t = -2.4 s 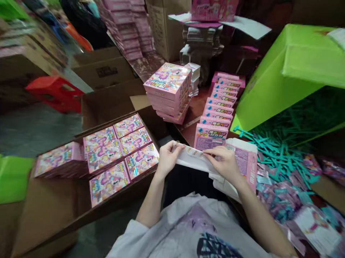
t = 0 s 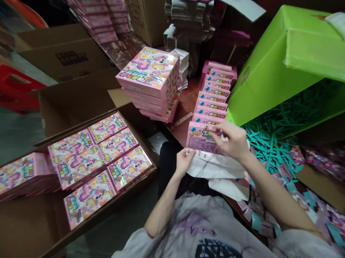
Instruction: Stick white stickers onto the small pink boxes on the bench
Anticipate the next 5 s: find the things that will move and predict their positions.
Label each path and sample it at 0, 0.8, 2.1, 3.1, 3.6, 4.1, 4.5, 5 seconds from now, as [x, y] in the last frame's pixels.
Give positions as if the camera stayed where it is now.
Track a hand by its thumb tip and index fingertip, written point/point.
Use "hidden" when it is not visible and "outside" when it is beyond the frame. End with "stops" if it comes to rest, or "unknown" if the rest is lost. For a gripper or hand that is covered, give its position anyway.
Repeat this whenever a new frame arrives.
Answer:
nearly used white sticker sheet: [216, 166] [209, 162] [213, 159] [214, 161] [218, 159] [219, 163] [220, 162] [217, 159]
left hand: [195, 150]/[194, 152] [192, 145]/[192, 146] [192, 143]/[190, 141] [197, 145]/[193, 145] [197, 142]/[194, 143] [197, 144]/[194, 145] [197, 144]/[193, 144] [193, 137]/[195, 142]
right hand: [210, 135]/[209, 128] [207, 150]/[204, 149] [217, 118]/[219, 118] [217, 125]/[216, 121] [222, 121]/[220, 125] [214, 111]/[216, 110] [214, 111]/[217, 101] [205, 140]/[200, 145]

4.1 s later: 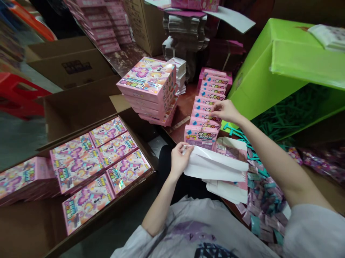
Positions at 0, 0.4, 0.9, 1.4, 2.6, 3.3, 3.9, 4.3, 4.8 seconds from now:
nearly used white sticker sheet: [215, 165] [215, 164] [211, 161] [216, 162] [219, 163] [214, 160] [273, 206] outside [255, 178]
left hand: [193, 147]/[190, 148] [193, 146]/[189, 147] [188, 139]/[191, 145] [188, 140]/[192, 144] [191, 141]/[192, 147] [187, 141]/[190, 145] [253, 193]/[251, 173] [295, 231]/[303, 233] [235, 188]/[249, 179]
right hand: [209, 115]/[211, 114] [208, 115]/[211, 106] [200, 143]/[195, 147] [209, 107]/[208, 106] [213, 97]/[215, 97] [212, 98]/[218, 94] [287, 197]/[278, 189] outside [290, 207]/[284, 201]

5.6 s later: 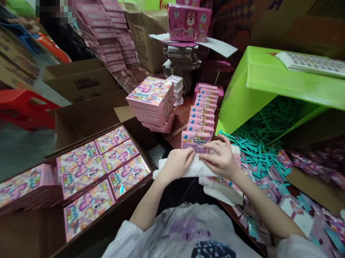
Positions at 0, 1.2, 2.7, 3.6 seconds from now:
nearly used white sticker sheet: [194, 167] [193, 154] [182, 152] [216, 155]
left hand: [194, 153]/[193, 159] [192, 144]/[192, 149] [192, 141]/[193, 143] [218, 144]/[219, 146]
right hand: [202, 159]/[199, 160] [207, 102]/[208, 101] [207, 99]/[207, 98] [230, 161]/[227, 143]

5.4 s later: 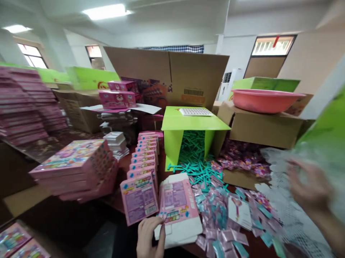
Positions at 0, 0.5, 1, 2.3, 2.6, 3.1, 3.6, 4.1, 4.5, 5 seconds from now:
full white sticker sheet: [196, 112] [193, 112] [196, 85] [123, 221] [135, 207] [139, 215] [143, 213] [139, 217] [124, 221] [115, 218]

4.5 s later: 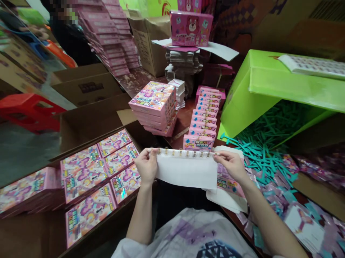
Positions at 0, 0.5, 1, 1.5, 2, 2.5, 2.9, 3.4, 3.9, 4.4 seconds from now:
full white sticker sheet: [187, 168] [180, 161] [184, 162] [207, 145] [211, 138] [211, 132] [213, 138] [211, 139] [212, 138] [206, 138]
left hand: [157, 147]/[157, 153] [153, 142]/[154, 146] [156, 139]/[157, 144] [178, 119]/[178, 126] [184, 116]/[183, 122] [191, 113]/[190, 118] [190, 115]/[189, 122] [188, 117]/[187, 124] [187, 116]/[186, 122] [188, 116]/[190, 123]
right hand: [212, 157]/[212, 158] [203, 150]/[201, 150] [216, 98]/[217, 96] [211, 96]/[214, 90] [211, 93]/[215, 80] [201, 116]/[198, 117] [214, 85]/[215, 87] [214, 93]/[214, 92] [213, 88]/[214, 82] [193, 121]/[190, 121]

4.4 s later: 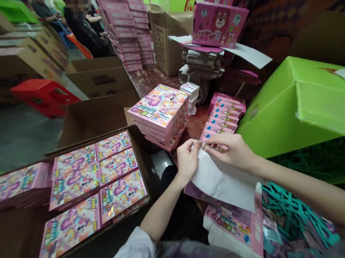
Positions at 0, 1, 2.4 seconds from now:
full white sticker sheet: [224, 179] [221, 185] [220, 186]
left hand: [202, 140]/[202, 148] [192, 139]/[191, 148] [189, 140]/[188, 150]
right hand: [207, 148]/[203, 147] [230, 99]/[231, 98] [233, 88]/[236, 86]

